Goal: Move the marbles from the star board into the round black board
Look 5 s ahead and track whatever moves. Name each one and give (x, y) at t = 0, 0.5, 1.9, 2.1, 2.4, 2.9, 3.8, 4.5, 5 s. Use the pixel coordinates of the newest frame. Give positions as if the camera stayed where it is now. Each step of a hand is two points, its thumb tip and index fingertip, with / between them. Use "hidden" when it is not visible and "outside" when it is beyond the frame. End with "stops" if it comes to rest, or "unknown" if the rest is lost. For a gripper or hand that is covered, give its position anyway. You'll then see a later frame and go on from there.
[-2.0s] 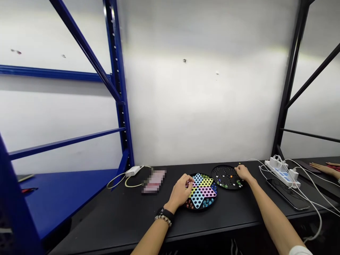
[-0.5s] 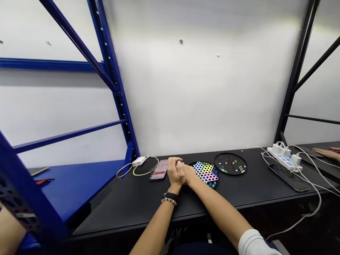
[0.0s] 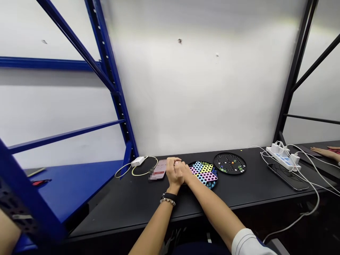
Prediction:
left hand: (177, 162)/(181, 162) (177, 162)/(181, 162) (180, 162)/(183, 163) (180, 162)/(184, 163) (181, 162)/(185, 163) (181, 162)/(185, 163) (182, 162)/(185, 164) (184, 162)/(186, 164) (193, 173)/(195, 171)

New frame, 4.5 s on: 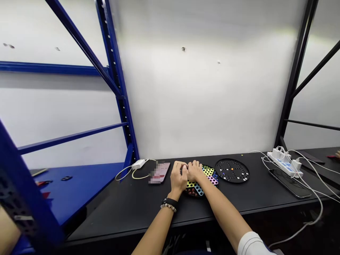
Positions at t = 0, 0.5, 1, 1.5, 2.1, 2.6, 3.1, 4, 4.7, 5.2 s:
colorful star checkers board: (200, 181) (202, 186) (202, 186) (201, 185) (202, 185) (202, 185) (203, 186) (202, 190) stops
round black board with printed back: (232, 171) (232, 171) (232, 171) (232, 171) (232, 171) (232, 170) (235, 156) (203, 185) stops
left hand: (184, 166)/(187, 168) (193, 177)/(195, 175) (197, 169)/(200, 168) (186, 166)/(189, 166) (190, 170)/(194, 169) (196, 173)/(198, 172) (193, 169)/(196, 170) (198, 183)/(196, 170) (196, 180)/(194, 171) (195, 177)/(194, 171)
right hand: (186, 169)/(188, 168) (203, 159)/(199, 160) (231, 167)/(230, 167) (205, 166)/(203, 167) (215, 165)/(213, 165) (239, 182)/(239, 183) (253, 148)/(249, 152) (205, 186)/(207, 169) stops

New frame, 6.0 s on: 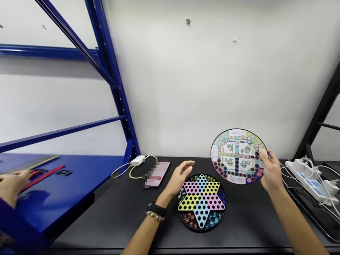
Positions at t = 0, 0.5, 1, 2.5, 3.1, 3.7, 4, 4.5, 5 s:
colorful star checkers board: (201, 202) (197, 194) (198, 196) (199, 193) (199, 195) (195, 189) stops
round black board with printed back: (240, 157) (236, 176) (234, 171) stops
left hand: (191, 169)/(194, 166) (192, 194)/(192, 179) (196, 181)/(196, 178) (196, 178)/(198, 176) (198, 182)/(199, 176) (190, 175)/(189, 172) stops
right hand: (255, 153)/(253, 151) (223, 187)/(222, 185) (202, 182)/(202, 178) (210, 164)/(218, 174) (224, 163)/(225, 169) (208, 176)/(211, 179) (208, 176)/(209, 179) (209, 177)/(211, 187) (212, 174)/(213, 183)

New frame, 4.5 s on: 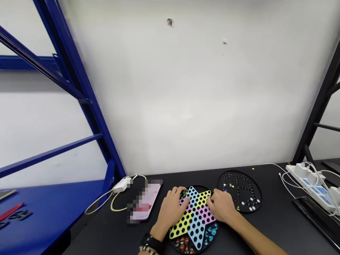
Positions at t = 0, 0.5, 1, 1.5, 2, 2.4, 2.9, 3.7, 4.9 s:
colorful star checkers board: (195, 217) (195, 217) (195, 217) (195, 217) (195, 217) (193, 207) (198, 204) stops
left hand: (187, 196)/(186, 192) (187, 196)/(186, 192) (188, 198)/(187, 191) (191, 201)/(189, 190) (190, 201)/(189, 190) (185, 195)/(179, 188) (185, 195)/(179, 200) (185, 195)/(181, 201) (183, 194)/(180, 202)
right hand: (210, 195)/(213, 207) (212, 190)/(214, 201) (228, 176)/(231, 184) (226, 215)/(227, 214) (228, 181)/(226, 181) (211, 207)/(218, 213) (210, 194)/(215, 193) (214, 190)/(217, 197) (231, 177)/(232, 183)

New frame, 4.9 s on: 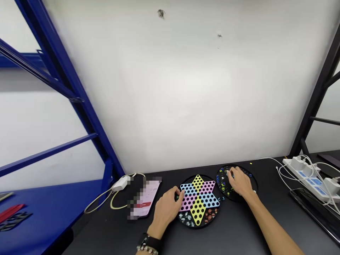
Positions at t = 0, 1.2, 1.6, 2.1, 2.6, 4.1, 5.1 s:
left hand: (182, 191)/(179, 199) (182, 191)/(179, 199) (183, 191)/(179, 197) (185, 195)/(184, 188) (186, 188)/(184, 188) (177, 178)/(177, 192) (180, 194)/(183, 193)
right hand: (228, 172)/(230, 178) (210, 192)/(217, 200) (222, 175)/(227, 183) (208, 197)/(208, 189) (208, 196)/(208, 187) (210, 186)/(211, 185) (230, 174)/(230, 179)

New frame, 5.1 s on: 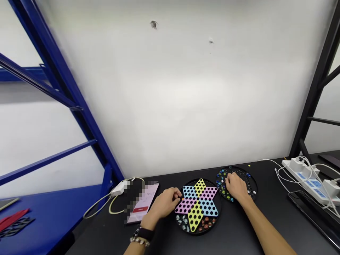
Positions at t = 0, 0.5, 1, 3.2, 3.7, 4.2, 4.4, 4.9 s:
colorful star checkers board: (197, 205) (198, 206) (199, 206) (195, 197) (194, 197) (195, 197) (195, 197) (194, 193)
left hand: (177, 198)/(181, 197) (184, 186)/(185, 189) (209, 191)/(208, 184) (180, 188)/(179, 194) (196, 184)/(196, 195) (202, 193)/(201, 185) (198, 206)/(194, 187) (191, 202)/(191, 183)
right hand: (228, 177)/(228, 182) (223, 173)/(223, 179) (219, 175)/(221, 185) (206, 195)/(211, 198) (205, 179)/(199, 197) (214, 174)/(219, 186) (228, 176)/(229, 183) (201, 202)/(201, 193)

